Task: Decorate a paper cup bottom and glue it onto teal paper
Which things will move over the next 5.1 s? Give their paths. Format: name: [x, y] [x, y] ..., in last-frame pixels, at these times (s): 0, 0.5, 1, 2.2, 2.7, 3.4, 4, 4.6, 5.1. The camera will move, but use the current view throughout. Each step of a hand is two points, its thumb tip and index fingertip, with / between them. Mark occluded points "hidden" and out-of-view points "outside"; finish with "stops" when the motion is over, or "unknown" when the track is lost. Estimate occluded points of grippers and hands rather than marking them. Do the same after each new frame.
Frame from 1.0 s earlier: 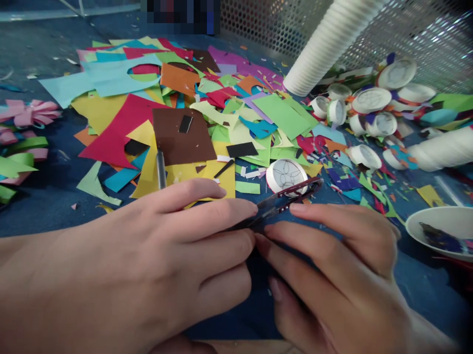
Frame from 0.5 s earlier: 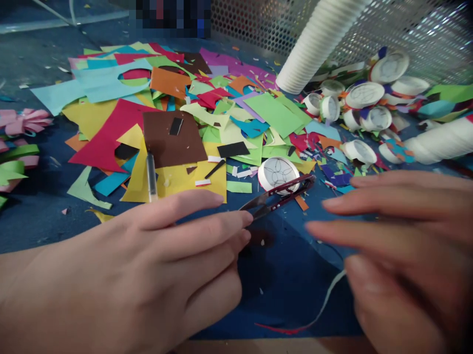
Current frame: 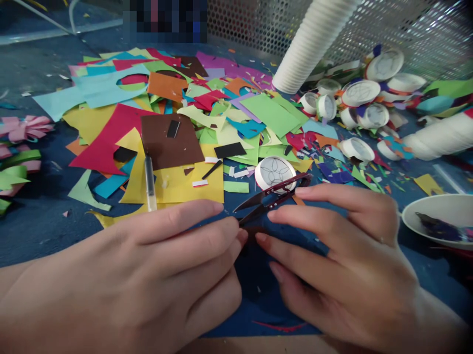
brown paper strip with black band: hidden hidden hidden [244, 239] [258, 232] [284, 220] hidden [295, 246] [274, 220]
right hand: [272, 251]/[262, 244] [306, 211]/[308, 230] [302, 186]/[280, 185] [373, 152]/[342, 182] [357, 172]/[351, 211] [405, 172]/[360, 202] unknown

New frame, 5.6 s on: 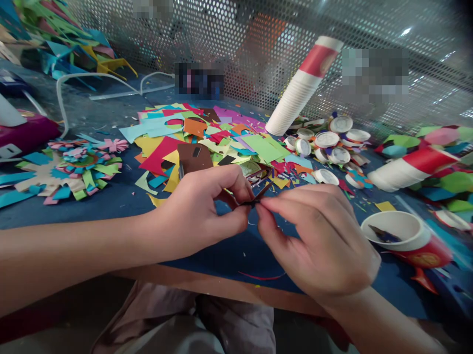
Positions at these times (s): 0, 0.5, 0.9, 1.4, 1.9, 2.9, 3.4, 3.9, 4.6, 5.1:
brown paper strip with black band: [250, 201] [244, 202] [248, 203] [252, 207] [253, 210] [250, 208] [252, 213] [251, 212] [236, 188] [245, 190]
left hand: [246, 207]/[242, 206] [242, 211]/[258, 172] [240, 210]/[252, 176] [238, 212]/[256, 180] [240, 217]/[255, 184] [244, 219]/[253, 183] [243, 226]/[256, 189] [243, 221]/[255, 181] [237, 179]/[229, 188] [241, 187]/[233, 197]
right hand: [262, 204]/[259, 205] [251, 216]/[245, 215] [264, 215]/[257, 219] [256, 206]/[268, 210] [264, 213]/[262, 192] [256, 217]/[267, 172] [252, 221]/[257, 174] [266, 216]/[271, 168] [250, 201]/[250, 191] [252, 199]/[255, 209]

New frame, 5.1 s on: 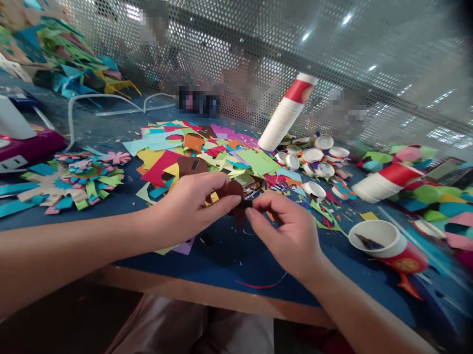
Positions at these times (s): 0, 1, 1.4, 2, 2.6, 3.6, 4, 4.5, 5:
brown paper strip with black band: [240, 200] [294, 173] [298, 168] [270, 186] [247, 188] [226, 142] [240, 177] [260, 184] [245, 194]
white paper cup bottom with flower drawing: hidden hidden [244, 146] [251, 199] [239, 198] [219, 153] [232, 182] [224, 170] [247, 196]
left hand: [237, 197]/[229, 206] [236, 187]/[239, 190] [238, 146]/[232, 153] [241, 183]/[246, 191] [250, 191]/[247, 191] [219, 146]/[227, 145] [236, 175]/[240, 173] [228, 168]/[229, 169] [249, 208]/[247, 197]
right hand: [247, 208]/[250, 217] [299, 173]/[307, 175] [302, 176]/[312, 175] [279, 197]/[283, 197] [256, 210]/[244, 202] [276, 182]/[278, 200] [254, 191]/[252, 190] [269, 194]/[270, 210] [257, 214]/[248, 200]

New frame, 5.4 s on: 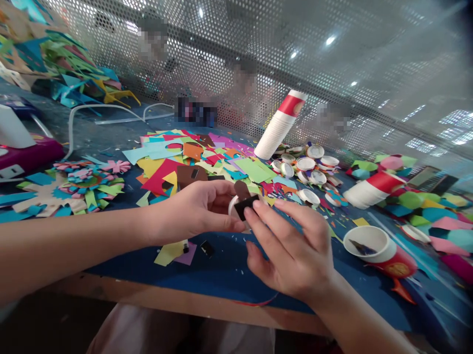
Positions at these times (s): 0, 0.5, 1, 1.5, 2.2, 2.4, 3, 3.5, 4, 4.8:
brown paper strip with black band: [246, 205] [241, 204] [242, 197] [242, 196] [263, 183] [271, 179] [258, 189] [242, 203] [260, 201] [251, 204]
white paper cup bottom with flower drawing: [241, 208] [236, 211] [239, 202] [238, 202] [271, 201] [267, 201] [259, 210] [257, 216] [266, 210] [230, 260]
left hand: [249, 227]/[251, 205] [249, 232]/[252, 208] [250, 218]/[252, 198] [250, 217]/[251, 196] [252, 225]/[270, 202] [247, 209]/[259, 192] [248, 202]/[254, 198] [246, 218]/[259, 192] [247, 200]/[231, 205] [233, 190]/[222, 207]
right hand: [251, 237]/[247, 209] [246, 235]/[241, 209] [248, 232]/[244, 205] [250, 230]/[244, 206] [266, 223]/[267, 196] [272, 218]/[268, 193] [268, 220]/[261, 201] [270, 229]/[254, 209] [265, 219]/[256, 213] [304, 218]/[301, 200]

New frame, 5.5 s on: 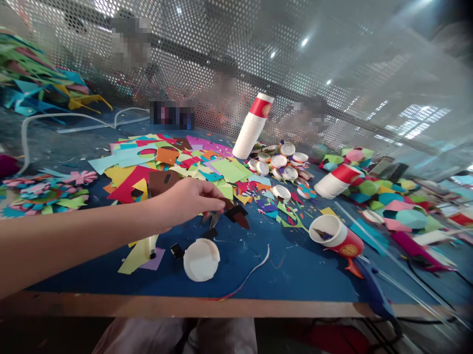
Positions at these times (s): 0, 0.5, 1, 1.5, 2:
brown paper strip with black band: [234, 212] [233, 221] [233, 227] stops
left hand: [227, 203]/[223, 209] [204, 240]/[220, 238] [223, 229]/[230, 218] [225, 235]/[235, 226] [226, 237]/[236, 226]

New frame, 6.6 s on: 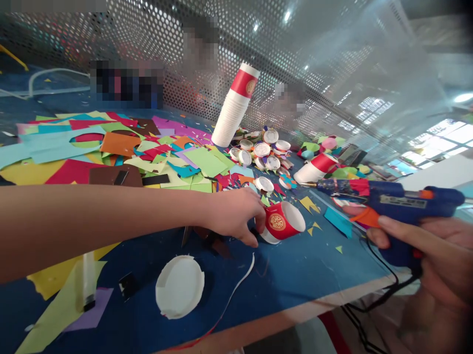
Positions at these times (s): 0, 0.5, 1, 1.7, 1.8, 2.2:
blue hot glue gun: hidden hidden [325, 233] [288, 244] [285, 244] [275, 242]
red and white paper cup: [279, 222] [269, 219] stops
left hand: [253, 246]/[257, 234] [227, 237]/[235, 227] [160, 254]/[176, 240] [161, 248]/[179, 228] stops

